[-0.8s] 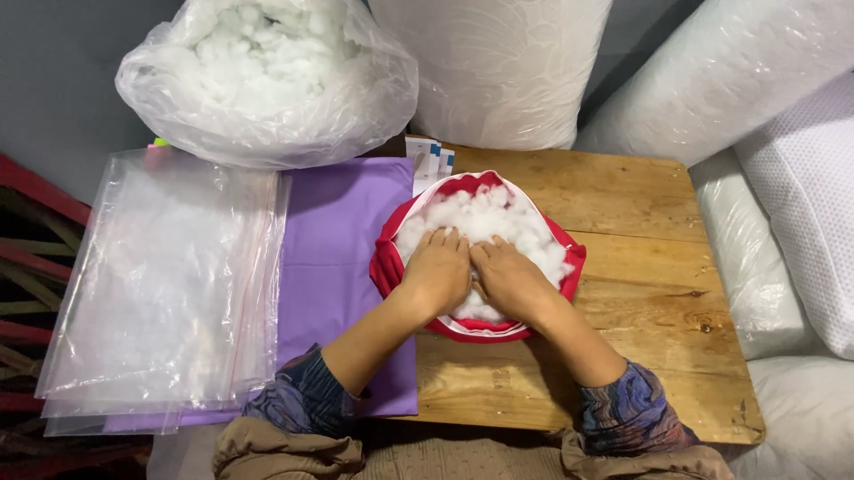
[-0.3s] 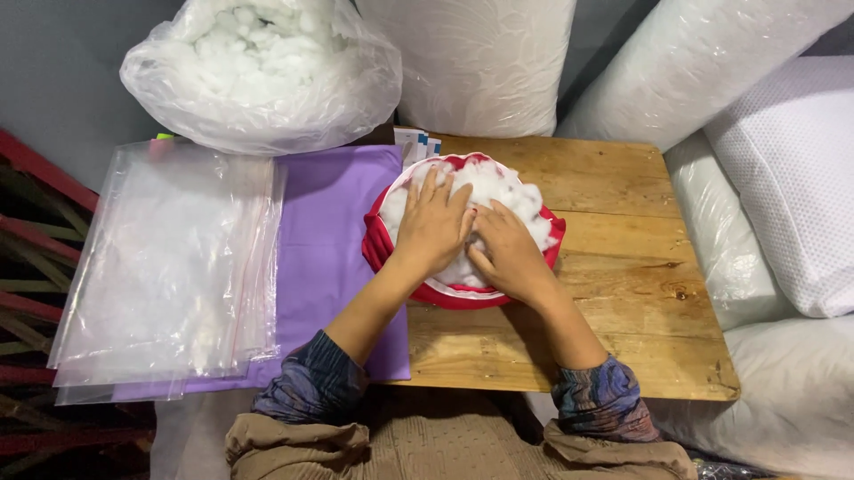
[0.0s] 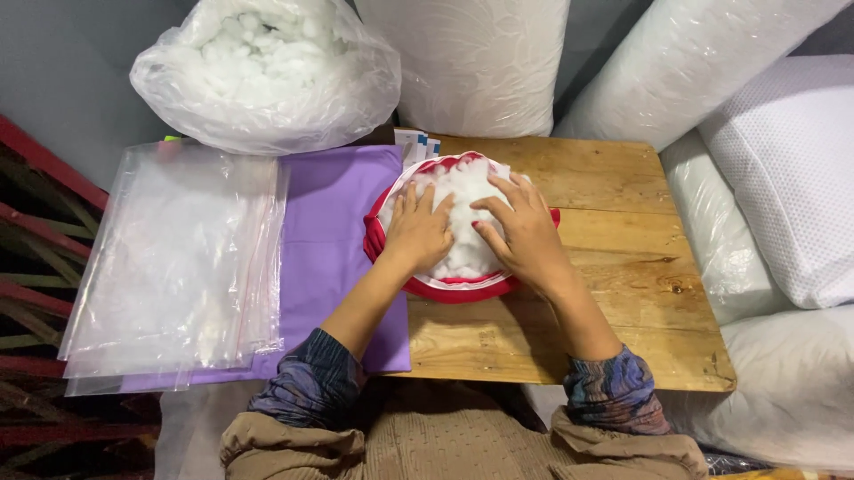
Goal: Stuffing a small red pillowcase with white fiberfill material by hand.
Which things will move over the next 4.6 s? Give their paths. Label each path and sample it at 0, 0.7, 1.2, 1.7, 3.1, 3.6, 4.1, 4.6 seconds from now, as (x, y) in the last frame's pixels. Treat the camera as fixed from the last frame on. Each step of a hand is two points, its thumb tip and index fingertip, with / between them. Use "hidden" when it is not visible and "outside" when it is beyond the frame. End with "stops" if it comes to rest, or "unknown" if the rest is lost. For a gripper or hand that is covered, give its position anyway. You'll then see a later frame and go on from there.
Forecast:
small red pillowcase: (462, 228) (462, 229) (464, 228) (458, 224) (458, 220) (456, 223) (460, 225) (461, 209)
clump of white fiberfill: (462, 221) (462, 223) (467, 220) (457, 213) (454, 212) (448, 213) (453, 224) (471, 205)
left hand: (451, 230)/(450, 199) (446, 227)/(444, 204) (466, 222)/(463, 191) (444, 221)/(444, 196) (450, 233)/(448, 201) (392, 188)/(389, 181) (377, 166)/(383, 169) (483, 216)/(477, 173)
right hand: (475, 224)/(475, 207) (482, 229)/(476, 212) (481, 227)/(474, 203) (444, 226)/(443, 189) (455, 222)/(449, 184) (431, 235)/(422, 191) (444, 237)/(439, 216) (471, 202)/(467, 167)

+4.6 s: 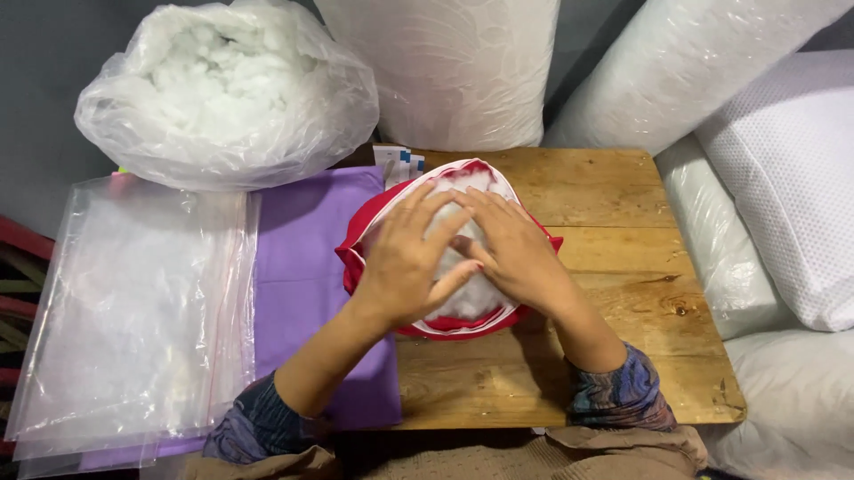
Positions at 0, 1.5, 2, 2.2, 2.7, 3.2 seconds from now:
small red pillowcase: (450, 251) (436, 239) (436, 239) (436, 239) (436, 239) (444, 244)
clump of white fiberfill: (460, 249) (432, 228) (432, 228) (432, 228) (432, 228) (452, 242)
left hand: (474, 260)/(466, 213) (445, 349)/(480, 318) (436, 451)/(493, 409) (455, 458)/(520, 415) (464, 325)/(490, 296) (433, 270)/(428, 269)
right hand: (461, 240)/(454, 200) (501, 256)/(492, 221) (491, 267)/(483, 234) (494, 265)/(484, 232) (507, 256)/(499, 225) (525, 296)/(532, 268)

